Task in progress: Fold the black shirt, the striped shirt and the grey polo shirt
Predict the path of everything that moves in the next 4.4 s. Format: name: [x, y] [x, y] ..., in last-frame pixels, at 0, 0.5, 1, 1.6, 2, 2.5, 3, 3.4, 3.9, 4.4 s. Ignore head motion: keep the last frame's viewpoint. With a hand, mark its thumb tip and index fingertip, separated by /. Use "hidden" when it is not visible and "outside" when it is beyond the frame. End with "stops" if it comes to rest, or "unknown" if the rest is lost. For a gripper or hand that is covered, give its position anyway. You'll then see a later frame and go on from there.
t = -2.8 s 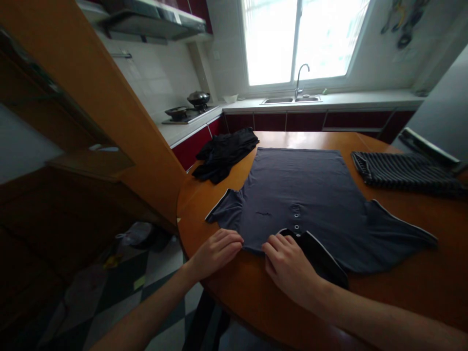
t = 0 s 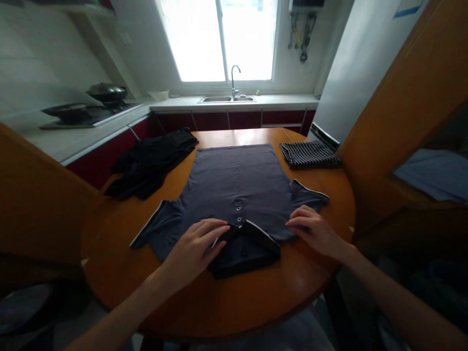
left hand: [224, 242]/[231, 229] [279, 252]/[276, 247] [278, 264]/[284, 257] [277, 265]/[288, 263] [278, 269]/[289, 262] [260, 280]/[276, 268] [161, 229]/[151, 226] [156, 221]/[150, 222] [154, 219]/[153, 208] [194, 270]/[199, 271]
right hand: [290, 227]/[286, 229] [291, 234]/[291, 238] [302, 222]/[297, 223] [315, 203]/[317, 194] [323, 198]/[327, 200] [316, 198]/[318, 191] [250, 217]/[246, 215] [232, 237]/[220, 227] [231, 239]/[220, 230] [230, 255]/[216, 238]

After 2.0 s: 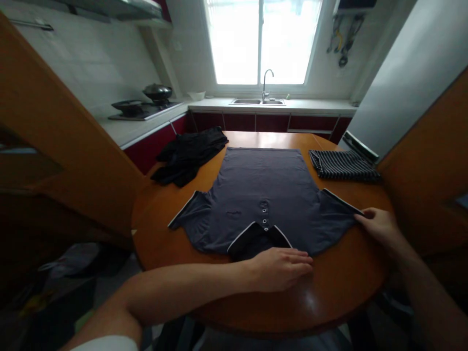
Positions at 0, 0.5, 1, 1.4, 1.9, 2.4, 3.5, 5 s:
left hand: [302, 277]/[314, 273] [289, 283]/[306, 275] [193, 214]/[185, 210] [190, 206]/[185, 207] [190, 205]/[190, 195] [222, 258]/[225, 260] [261, 180]/[261, 172] [248, 155]/[244, 149]
right hand: [355, 213]/[359, 216] [350, 212]/[351, 205] [277, 219]/[273, 216] [257, 235]/[247, 223] [256, 237]/[246, 226] [255, 252]/[242, 233] [263, 179]/[263, 171] [282, 153]/[287, 147]

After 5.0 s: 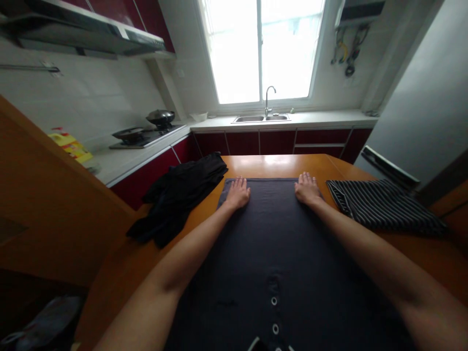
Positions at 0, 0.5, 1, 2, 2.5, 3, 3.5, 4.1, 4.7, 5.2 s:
grey polo shirt: [272, 258] [272, 258] [272, 258] [272, 258] [272, 258] [272, 258] [272, 258] [272, 258] [269, 250] [270, 246]
left hand: [251, 190]/[247, 181] [243, 203]/[239, 193] [254, 258]/[250, 234] [279, 311]/[284, 277] stops
right hand: [295, 185]/[300, 177] [299, 197]/[304, 189] [293, 243]/[292, 225] [281, 290]/[279, 259] [281, 288]/[279, 259] [282, 290]/[279, 260] [282, 289]/[280, 260] [281, 289]/[279, 260] [374, 259]/[372, 246] [397, 282]/[403, 280]

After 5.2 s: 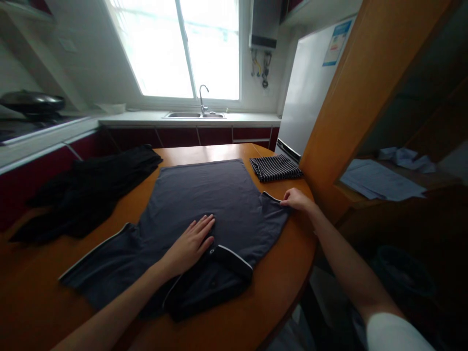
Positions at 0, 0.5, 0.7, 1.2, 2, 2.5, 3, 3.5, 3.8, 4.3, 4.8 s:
right hand: [281, 204]/[283, 203] [274, 201]/[274, 199] [257, 206]/[256, 200] [257, 188]/[255, 189] [256, 202]/[255, 201] [256, 201]/[254, 200] [256, 200]/[255, 200] [258, 198]/[256, 198] [265, 199]/[265, 200] [269, 234]/[270, 228] [272, 231]/[273, 231]

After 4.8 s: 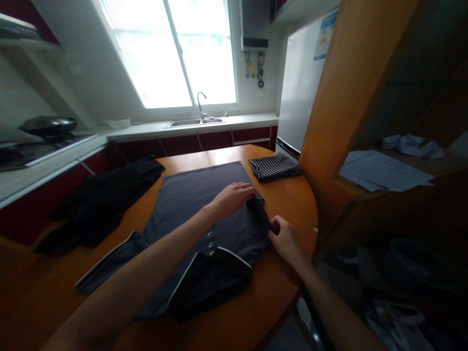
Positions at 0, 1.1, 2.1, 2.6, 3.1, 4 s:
left hand: [252, 195]/[256, 198] [251, 195]/[250, 192] [263, 234]/[262, 235] [264, 240]/[270, 243] [264, 246]/[261, 250] [264, 234]/[275, 235]
right hand: [271, 231]/[272, 231] [273, 241]/[268, 242] [258, 199]/[259, 201] stops

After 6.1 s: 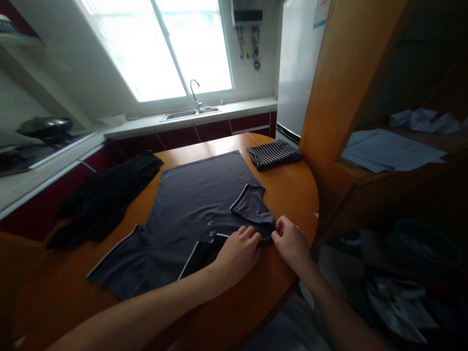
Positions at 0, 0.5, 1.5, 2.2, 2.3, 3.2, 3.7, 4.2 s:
left hand: [258, 248]/[260, 247] [260, 236]/[264, 232] [251, 192]/[246, 193] [259, 204]/[264, 201] [265, 223]/[269, 220] [251, 208]/[253, 206] [239, 205]/[239, 200] [276, 254]/[280, 224]
right hand: [277, 233]/[278, 232] [278, 239]/[282, 242] [282, 241]/[270, 228] [283, 220]/[275, 212] [279, 201]/[273, 198] [263, 184]/[264, 188] stops

